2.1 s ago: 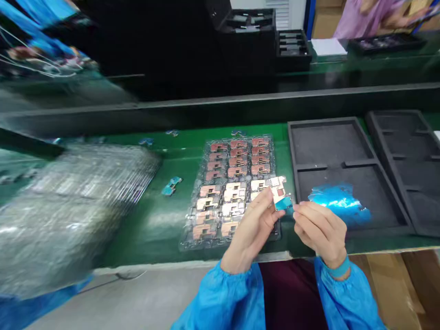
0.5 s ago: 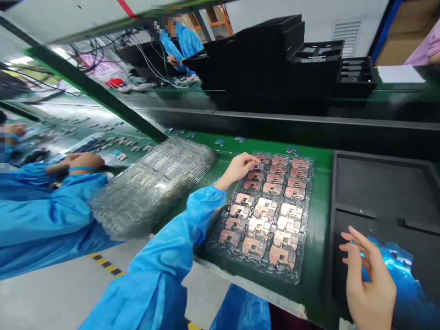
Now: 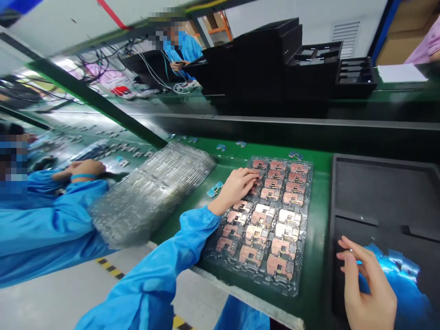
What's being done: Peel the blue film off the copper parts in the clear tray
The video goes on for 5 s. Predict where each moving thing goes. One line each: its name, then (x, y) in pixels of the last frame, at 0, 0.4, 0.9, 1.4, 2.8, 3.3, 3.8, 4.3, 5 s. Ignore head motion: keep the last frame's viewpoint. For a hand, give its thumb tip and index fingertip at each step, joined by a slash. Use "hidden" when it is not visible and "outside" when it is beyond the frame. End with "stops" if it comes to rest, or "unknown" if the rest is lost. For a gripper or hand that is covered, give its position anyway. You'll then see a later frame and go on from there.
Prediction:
copper part: (296, 156) (296, 156) (310, 153) (341, 268) (345, 310) (335, 309) (319, 282) (315, 267) (306, 259)
blue film piece: hidden hidden hidden (327, 247) (329, 284) (323, 287) (316, 274) (386, 273) hidden
left hand: (255, 179)/(262, 178) (273, 164)/(278, 161) (303, 157)/(305, 153) (345, 268)/(332, 251) (327, 284)/(332, 277) (325, 283)/(329, 267) (309, 248)/(318, 243) (309, 246)/(313, 238) (317, 265)/(313, 258)
right hand: (347, 257)/(342, 245) (345, 259)/(339, 247) (351, 259)/(341, 248) (341, 252)/(334, 251) (342, 275)/(337, 276) (333, 292)/(322, 288) (334, 316)/(329, 326) (379, 265)/(389, 250) (315, 261)/(312, 258)

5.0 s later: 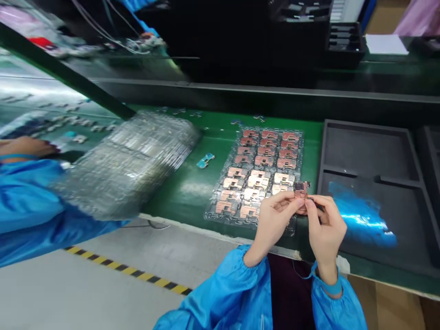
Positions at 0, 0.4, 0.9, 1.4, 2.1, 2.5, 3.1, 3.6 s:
copper part: (301, 194) (240, 146) hidden hidden (246, 151) stops
copper part: (259, 118) (259, 118) (259, 118) (271, 113) (339, 192) (336, 214) (332, 216) (327, 211)
blue film piece: hidden hidden hidden hidden (317, 201) (317, 210) (313, 216) (310, 215)
left hand: (309, 201)/(305, 201) (240, 146)/(244, 146) (246, 159)/(251, 156) (269, 122)/(276, 116) (323, 203)/(319, 200) (318, 217)/(316, 204) (312, 212)/(315, 202) (310, 211)/(307, 203)
right hand: (307, 203)/(304, 202) (323, 206)/(323, 188) (326, 203)/(323, 190) (323, 209)/(320, 195) (324, 192)/(322, 186) (329, 196)/(319, 195) (325, 205)/(318, 201) (318, 218)/(312, 207)

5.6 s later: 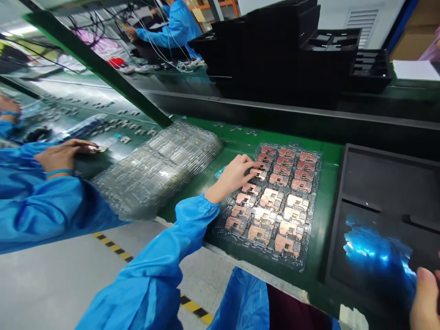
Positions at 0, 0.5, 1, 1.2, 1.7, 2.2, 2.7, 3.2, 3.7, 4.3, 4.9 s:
copper part: (294, 146) (298, 143) (307, 163) (318, 212) (325, 252) (335, 273) (338, 272) (336, 269) (328, 260) (317, 237) (320, 230)
blue film piece: hidden hidden (309, 160) (315, 207) (314, 243) (316, 263) (319, 259) (319, 258) (315, 257) (312, 247) (399, 263)
left hand: (257, 170)/(258, 170) (298, 147)/(305, 141) (311, 165)/(310, 163) (315, 221)/(318, 208) (314, 236)/(316, 229) (311, 255)/(311, 245) (314, 253)/(313, 249) (321, 255)/(323, 240) (316, 246)/(317, 238) (310, 222)/(314, 220) (323, 229)/(317, 216)

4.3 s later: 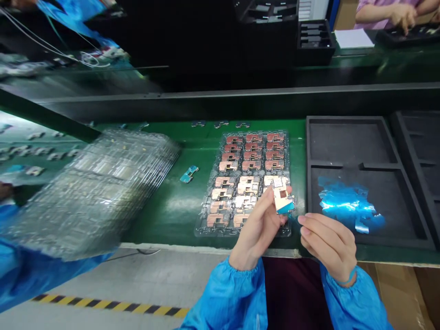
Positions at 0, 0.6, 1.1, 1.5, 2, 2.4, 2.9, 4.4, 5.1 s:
copper part: (283, 195) (289, 190) (308, 195) (283, 199) (221, 211) (216, 213) (219, 207) stops
copper part: (243, 125) (243, 125) (243, 125) (243, 125) (243, 125) (243, 125) (243, 125) (284, 208) (300, 215)
blue film piece: (287, 208) (357, 198) hidden hidden hidden hidden hidden hidden hidden
left hand: (279, 188)/(286, 186) (293, 191)/(289, 183) (311, 199)/(306, 197) (276, 191)/(280, 197) (215, 202)/(216, 204) (223, 222)/(228, 210) (222, 216)/(227, 204) (296, 210)/(300, 207) (298, 214)/(301, 216)
right hand: (304, 231)/(299, 238) (349, 192)/(352, 180) (309, 195)/(308, 196) (296, 205)/(295, 199) (318, 194)/(315, 190) (319, 193)/(316, 191) (318, 194)/(314, 193) (304, 208)/(299, 205) (308, 204)/(304, 211)

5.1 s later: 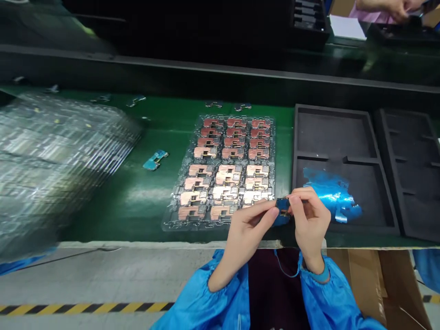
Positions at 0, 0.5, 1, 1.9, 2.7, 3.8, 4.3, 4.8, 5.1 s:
copper part: (283, 209) (280, 209) (273, 202) (263, 194) (185, 204) hidden hidden (185, 216) (185, 216)
copper part with blue film: (243, 106) (243, 106) (243, 106) (243, 106) (243, 106) (243, 106) (248, 96) (254, 86) (174, 128)
copper part with blue film: (214, 105) (214, 105) (214, 105) (214, 105) (214, 105) (243, 105) (240, 87) (110, 150) (136, 189)
blue film piece: (283, 207) (278, 215) (272, 214) (327, 196) hidden hidden hidden hidden hidden
left hand: (282, 208)/(285, 209) (279, 209)/(281, 199) (269, 196)/(273, 200) (274, 197)/(266, 188) (182, 208)/(191, 202) (245, 105)/(248, 98) (244, 98)/(238, 91) (104, 144)/(116, 146) (133, 180)/(144, 180)
right hand: (293, 197)/(288, 204) (289, 207)/(280, 203) (282, 222)/(274, 222) (316, 191)/(322, 176) (269, 209)/(259, 200) (256, 101)/(251, 92) unknown

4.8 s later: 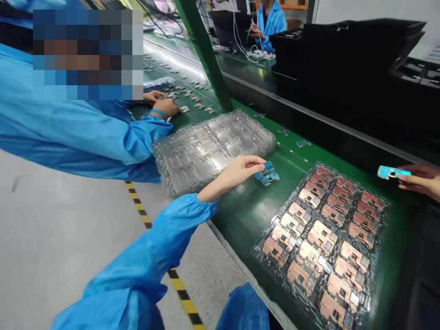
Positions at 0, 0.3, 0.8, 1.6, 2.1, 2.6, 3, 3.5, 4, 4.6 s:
copper part with blue film: (392, 172) (300, 167) (270, 177) stops
copper part with blue film: (266, 171) (256, 200) stops
copper part with blue film: (303, 143) (303, 143) (307, 146) (313, 147) (282, 158) (283, 159) (284, 160) stops
copper part with blue film: (285, 132) (285, 132) (285, 132) (295, 134) (271, 163) stops
clear plastic tray: (213, 148) (213, 148) (213, 148) (213, 148) (213, 148) (213, 145) (214, 138) (323, 235) (318, 233) (321, 237)
left hand: (268, 166)/(269, 168) (260, 194)/(260, 194) (267, 176)/(270, 177) (289, 140)/(290, 139) (264, 164)/(268, 166) (214, 154)/(219, 155) (223, 151)/(227, 144) (260, 232)/(263, 208) (263, 235)/(270, 218) (265, 236)/(271, 221)
right hand: (388, 165)/(391, 166) (305, 168)/(304, 162) (301, 153)/(298, 148) (313, 151)/(316, 145) (287, 158)/(285, 154) (270, 142)/(266, 135) (252, 111)/(264, 109) (394, 213)/(409, 197) (366, 234)/(374, 214) (369, 234)/(376, 216)

